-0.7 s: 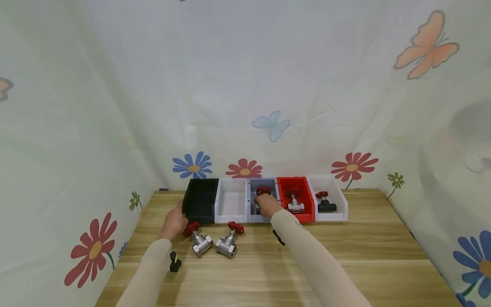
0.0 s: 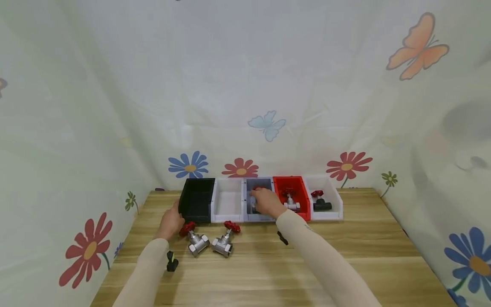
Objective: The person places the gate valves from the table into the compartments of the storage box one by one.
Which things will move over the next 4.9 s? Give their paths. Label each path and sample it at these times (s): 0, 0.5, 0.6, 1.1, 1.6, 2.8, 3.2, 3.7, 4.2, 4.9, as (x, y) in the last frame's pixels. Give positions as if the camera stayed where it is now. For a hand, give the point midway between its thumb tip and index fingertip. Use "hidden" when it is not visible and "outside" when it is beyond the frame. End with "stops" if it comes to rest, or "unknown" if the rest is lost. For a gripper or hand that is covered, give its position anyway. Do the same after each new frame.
left hand: (177, 206) (176, 206) (176, 206) (176, 206) (177, 205) (176, 206) (177, 206) (176, 202) (180, 201) (200, 207)
right hand: (247, 198) (250, 194) (253, 194) (270, 191) (294, 185) (331, 197) stops

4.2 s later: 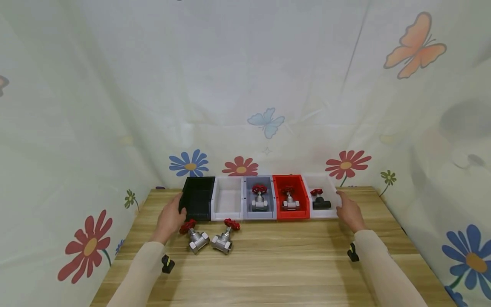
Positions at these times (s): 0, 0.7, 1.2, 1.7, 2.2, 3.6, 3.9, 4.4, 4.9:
silver gate valve with red handwheel: (225, 237) (225, 237) (225, 237) (225, 237) (226, 236) (226, 237) (224, 235) (225, 224) (223, 206)
left hand: (181, 199) (200, 204) (216, 225) (223, 238) (225, 241) (224, 246) (222, 244) (223, 233) (223, 217)

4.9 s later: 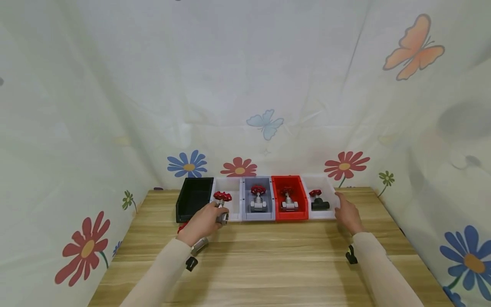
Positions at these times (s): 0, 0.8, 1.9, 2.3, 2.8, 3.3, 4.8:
silver gate valve with red handwheel: (222, 207) (226, 194) (229, 195) (230, 196) stops
left hand: (221, 218) (227, 203) (229, 200) (230, 200) (230, 203) (230, 203) (226, 199)

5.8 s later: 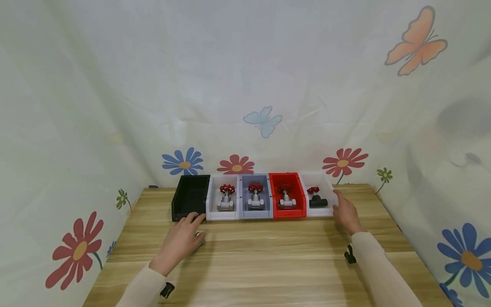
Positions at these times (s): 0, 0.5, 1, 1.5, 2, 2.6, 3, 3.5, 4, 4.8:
silver gate valve with red handwheel: (186, 240) (186, 240) (190, 236) (190, 236) (190, 235) (189, 240) (189, 243) (189, 239) (188, 230) (185, 202)
left hand: (202, 223) (198, 230) (195, 234) (196, 237) (197, 237) (193, 239) (191, 241) (191, 237) (188, 229) (188, 207)

